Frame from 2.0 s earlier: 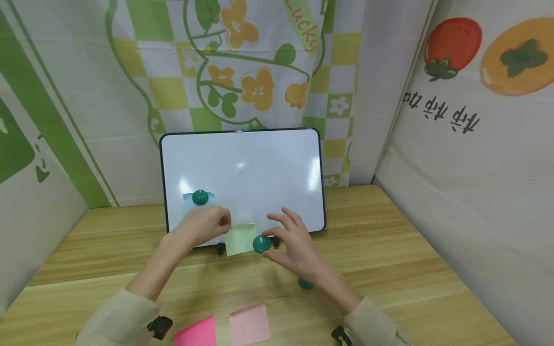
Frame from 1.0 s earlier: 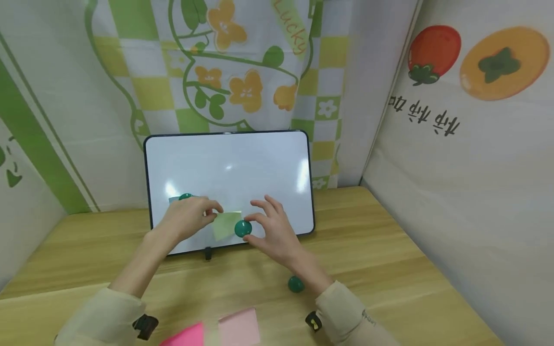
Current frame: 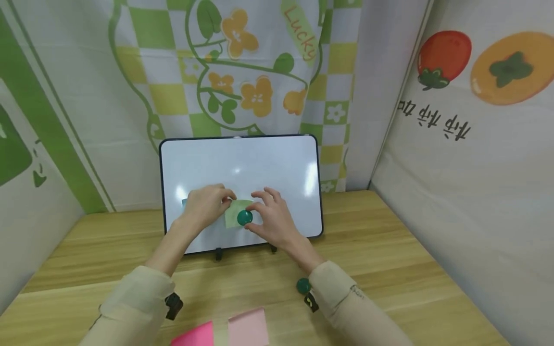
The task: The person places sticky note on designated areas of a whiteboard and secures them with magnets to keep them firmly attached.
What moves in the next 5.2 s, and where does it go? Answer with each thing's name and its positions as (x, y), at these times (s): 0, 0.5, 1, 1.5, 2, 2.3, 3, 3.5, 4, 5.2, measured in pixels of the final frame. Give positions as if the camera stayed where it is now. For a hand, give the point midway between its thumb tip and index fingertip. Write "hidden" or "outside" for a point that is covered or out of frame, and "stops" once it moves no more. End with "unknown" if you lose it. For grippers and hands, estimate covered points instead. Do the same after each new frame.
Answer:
round green magnet: (244, 218) (240, 210) (237, 204) (235, 199) stops
left hand: (227, 200) (223, 196) (223, 196) (221, 194) (221, 194) (221, 195) (219, 195) (215, 199) (216, 205) (216, 234)
right hand: (241, 217) (236, 211) (233, 205) (230, 199) (231, 199) (231, 198) (232, 199) (236, 202) (246, 206) (263, 219)

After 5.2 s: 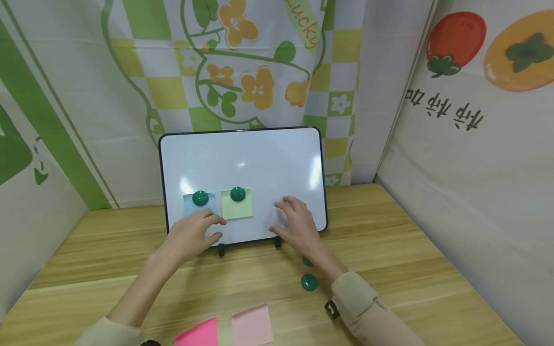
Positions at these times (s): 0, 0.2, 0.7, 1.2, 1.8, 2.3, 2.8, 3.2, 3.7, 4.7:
left hand: (217, 230) (216, 237) (213, 245) (202, 260) (191, 283) (188, 302) (189, 314) (187, 321) (180, 324) (181, 323)
right hand: (266, 215) (268, 218) (280, 222) (290, 227) (296, 237) (301, 242) (300, 246) (301, 248) (301, 249) (301, 255)

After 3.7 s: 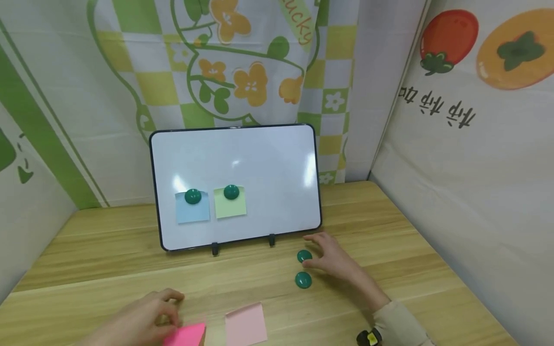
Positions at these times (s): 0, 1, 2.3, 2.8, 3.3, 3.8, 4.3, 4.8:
hot pink sticky note: (186, 337) (186, 336) (192, 323) (203, 304) (215, 278) (233, 252) (247, 235) (255, 214)
left hand: (172, 325) (173, 324) (179, 305) (190, 285) (203, 261) (216, 238) (230, 221) (238, 203)

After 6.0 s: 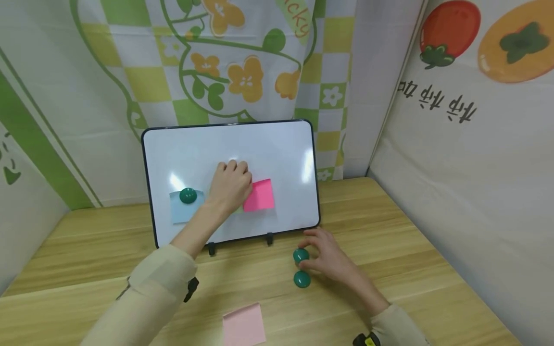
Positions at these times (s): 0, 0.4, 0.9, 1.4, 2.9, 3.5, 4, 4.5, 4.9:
round green magnet: (301, 256) (298, 252) (295, 248) (288, 236) (269, 204) (265, 197) (258, 191) (258, 188) (258, 186)
right hand: (291, 255) (288, 251) (287, 249) (279, 237) (261, 206) (257, 197) (249, 191) stops

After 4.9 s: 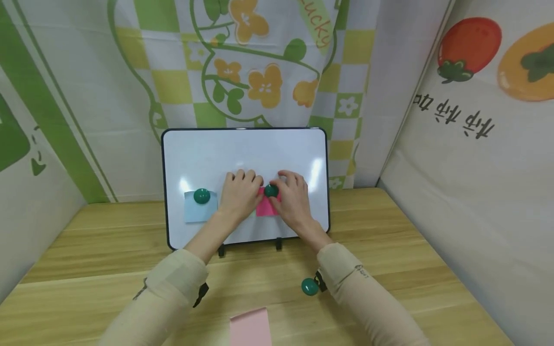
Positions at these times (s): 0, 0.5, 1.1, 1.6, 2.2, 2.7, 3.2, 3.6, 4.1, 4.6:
left hand: (254, 187) (254, 188) (252, 190) (250, 194) (247, 200) (252, 215) (253, 234) (252, 245) (247, 256) (246, 276)
right hand: (264, 191) (264, 193) (268, 198) (271, 205) (275, 212) (277, 220) (283, 226) (287, 234) (289, 245) (293, 262)

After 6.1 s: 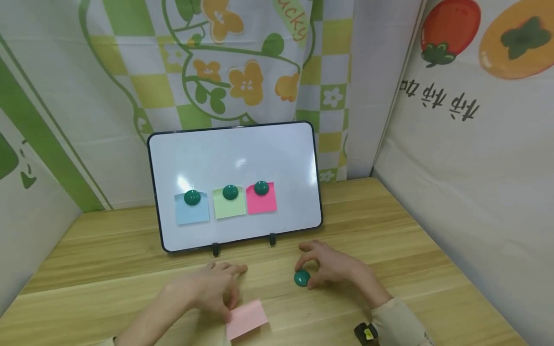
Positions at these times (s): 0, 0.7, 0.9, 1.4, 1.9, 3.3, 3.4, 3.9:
pale pink sticky note: (247, 320) (248, 317) (251, 312) (252, 305) (261, 289) (290, 215) (290, 213) (291, 198)
left hand: (221, 312) (223, 303) (225, 299) (228, 290) (236, 273) (265, 205) (266, 203) (268, 188)

